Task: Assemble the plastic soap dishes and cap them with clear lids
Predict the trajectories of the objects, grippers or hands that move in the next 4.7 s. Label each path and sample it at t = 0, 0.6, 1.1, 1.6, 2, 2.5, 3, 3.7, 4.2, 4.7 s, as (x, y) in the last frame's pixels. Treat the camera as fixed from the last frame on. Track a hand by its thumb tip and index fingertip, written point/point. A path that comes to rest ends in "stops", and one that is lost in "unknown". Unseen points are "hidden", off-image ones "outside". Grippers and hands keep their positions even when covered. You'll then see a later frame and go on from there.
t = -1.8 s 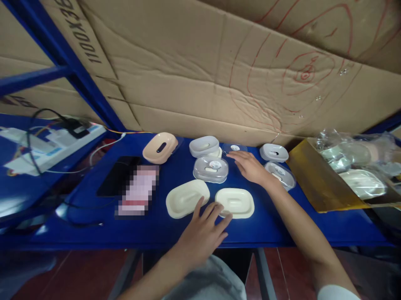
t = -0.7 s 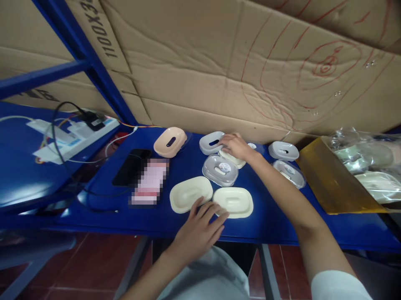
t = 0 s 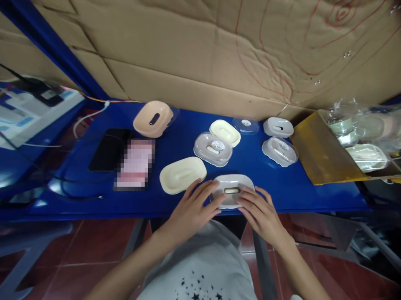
gray slotted soap tray: (232, 191) (229, 192) (231, 189) (231, 189) (231, 191) (229, 192) (259, 161) (257, 137) stops
cream soap dish base: (183, 174) (183, 174) (183, 174) (183, 174) (183, 174) (183, 174) (180, 175) (232, 190) (225, 184) (225, 186)
cream soap dish base: (225, 133) (225, 133) (225, 133) (225, 133) (225, 133) (225, 133) (225, 133) (232, 142) (245, 154) (246, 155)
clear lid with sticker: (246, 125) (246, 125) (244, 122) (252, 127) (232, 185) (230, 189) (259, 159) (257, 133) stops
left hand: (218, 206)/(224, 196) (217, 207)/(220, 197) (215, 203)/(221, 194) (217, 204)/(226, 190) (219, 208)/(227, 189) (221, 210)/(221, 191) (184, 194)/(187, 183) (223, 207)/(229, 203) (201, 182)/(211, 171) (167, 126)/(153, 109)
right hand: (243, 209)/(233, 198) (241, 154)/(232, 143) (251, 131)/(243, 122) (249, 139)/(252, 123) (236, 211)/(231, 189) (229, 211)/(225, 191) (257, 168)/(264, 155) (237, 162)/(233, 154) (252, 176)/(246, 164) (228, 202)/(224, 188)

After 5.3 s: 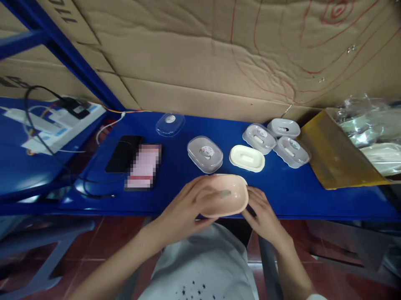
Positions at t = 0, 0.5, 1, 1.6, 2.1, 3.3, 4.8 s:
peach slotted soap tray: (221, 195) (234, 191) (229, 191) (229, 191) (229, 192) (228, 191) (227, 188)
clear lid with sticker: (170, 124) (170, 124) (170, 124) (201, 135) (231, 188) (229, 189) (228, 185)
left hand: (212, 211)/(224, 195) (224, 204)/(239, 194) (190, 147)/(190, 134) (195, 155)/(193, 141) (217, 205)/(231, 197) (219, 208)/(226, 196) (218, 202)/(227, 194)
right hand: (241, 206)/(235, 195) (248, 209)/(243, 197) (242, 214)/(235, 199) (252, 210)/(265, 192) (242, 211)/(235, 198) (240, 210)/(235, 199) (238, 206)/(234, 190)

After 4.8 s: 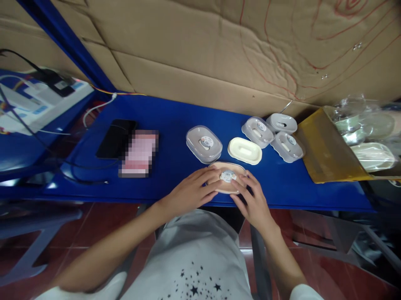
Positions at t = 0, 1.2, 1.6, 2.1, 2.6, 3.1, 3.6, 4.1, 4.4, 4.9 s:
peach slotted soap tray: (226, 178) (224, 178) (217, 169) (206, 152) (198, 138) stops
gray slotted soap tray: (258, 133) (258, 133) (258, 133) (258, 133) (258, 133) (260, 132) (236, 131) stops
gray slotted soap tray: (282, 123) (282, 123) (282, 123) (282, 123) (282, 123) (282, 123) (280, 124) (268, 141) (262, 164) (255, 164)
cream soap dish base: (245, 151) (245, 151) (245, 151) (245, 152) (239, 158) (225, 167) (221, 170) (221, 170) (221, 170) (216, 172)
clear lid with sticker: (258, 129) (258, 129) (258, 129) (258, 129) (258, 129) (261, 129) (237, 127) stops
clear lid with sticker: (227, 176) (226, 175) (219, 167) (206, 148) (199, 135) stops
left hand: (216, 192)/(225, 185) (215, 191)/(223, 166) (210, 183)/(213, 158) (202, 166)/(196, 141) (195, 152)/(190, 130) (212, 182)/(221, 175) (209, 181)/(215, 179) (209, 181)/(214, 180) (208, 181)/(212, 182) (208, 183)/(214, 174)
right hand: (234, 196)/(233, 181) (234, 194)/(234, 179) (229, 185)/(225, 169) (246, 171)/(245, 156) (243, 178)/(238, 166) (276, 139)/(274, 131) (270, 129)/(271, 123) (260, 154)/(261, 145) (249, 179)/(249, 166) (260, 181)/(256, 172)

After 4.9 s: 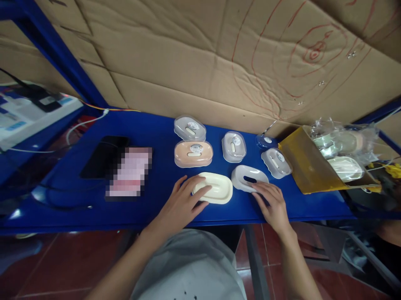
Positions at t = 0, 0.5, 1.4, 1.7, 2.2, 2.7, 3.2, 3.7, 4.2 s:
peach slotted soap tray: (194, 154) (194, 154) (194, 154) (194, 154) (194, 154) (194, 154) (194, 154) (194, 154) (200, 162)
gray slotted soap tray: (250, 178) (213, 188) (216, 188) (216, 188) (215, 189) (212, 188) (213, 188) (247, 182) (243, 179)
clear lid with sticker: (267, 141) (267, 141) (253, 146) (252, 152) (216, 180) (210, 186) (214, 186) (251, 180) (256, 156)
left hand: (205, 200)/(211, 190) (203, 202)/(209, 195) (201, 202)/(210, 188) (199, 200)/(207, 191) (201, 203)/(205, 189) (200, 201)/(206, 185) (201, 202)/(208, 184) (191, 182)/(192, 165) (193, 153)/(189, 146)
right hand: (255, 195)/(251, 186) (219, 207)/(214, 196) (251, 160)/(248, 140) (251, 165)/(246, 142) (224, 197)/(222, 167) (213, 203)/(210, 180) (217, 203)/(217, 180) (249, 194)/(256, 180) (275, 162)/(278, 153)

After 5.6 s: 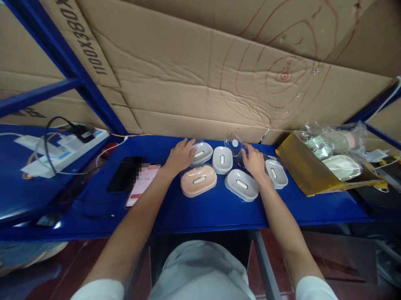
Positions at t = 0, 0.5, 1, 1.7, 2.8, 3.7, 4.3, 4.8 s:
peach slotted soap tray: (199, 181) (199, 181) (199, 181) (198, 181) (190, 172) (177, 176) (197, 170) (201, 161)
gray slotted soap tray: (222, 159) (222, 159) (244, 142) (243, 148) (243, 148) (242, 148) (263, 146) (261, 146)
gray slotted soap tray: (241, 185) (241, 185) (241, 185) (241, 185) (242, 183) (277, 156) stops
gray slotted soap tray: (199, 154) (199, 152) (198, 149) (200, 145) stops
gray scalloped soap tray: (276, 173) (276, 173) (276, 173) (273, 172) (285, 172) stops
left hand: (195, 148)/(195, 141) (203, 160)/(206, 154) (203, 154)/(203, 152) (201, 196)/(203, 186) (203, 186)/(209, 178) (202, 194)/(208, 186) (191, 184)/(203, 178) (197, 184)/(202, 177)
right hand: (244, 148)/(244, 145) (218, 170)/(217, 165) (245, 147)/(242, 144) (267, 177)/(273, 170) (242, 197)/(239, 184) (242, 159)/(242, 151) (267, 155)/(261, 147) (236, 166)/(231, 166)

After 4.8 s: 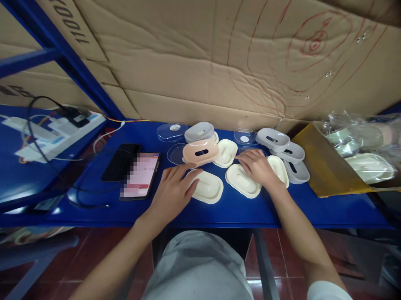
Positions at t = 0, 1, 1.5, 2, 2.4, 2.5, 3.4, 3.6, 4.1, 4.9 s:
peach slotted soap tray: (201, 152) (200, 153) (228, 170) (227, 199) (228, 201) (227, 201) (228, 201) (229, 200) (229, 200) (231, 196)
cream soap dish base: (243, 181) (223, 210) (224, 203) hidden hidden hidden hidden hidden hidden hidden
clear lid with sticker: (180, 154) (180, 154) (180, 154) (180, 154) (180, 154) (180, 154) (187, 155) (189, 156) (230, 191) (234, 197)
left hand: (196, 179)/(202, 171) (213, 223)/(209, 215) (218, 214)/(216, 198) (214, 219)/(218, 214) (212, 218)/(219, 217) (211, 218)/(219, 217) (187, 166)/(191, 165) (192, 162)/(192, 162) (224, 209)/(221, 208) (221, 217)/(230, 211)
right hand: (241, 160)/(235, 160) (222, 174)/(214, 163) (241, 187)/(235, 180) (243, 218)/(238, 213) (243, 220)/(236, 212) (242, 221)/(235, 212) (242, 214)/(240, 196) (240, 212)/(242, 191) (231, 221)/(242, 194) (246, 217)/(242, 204)

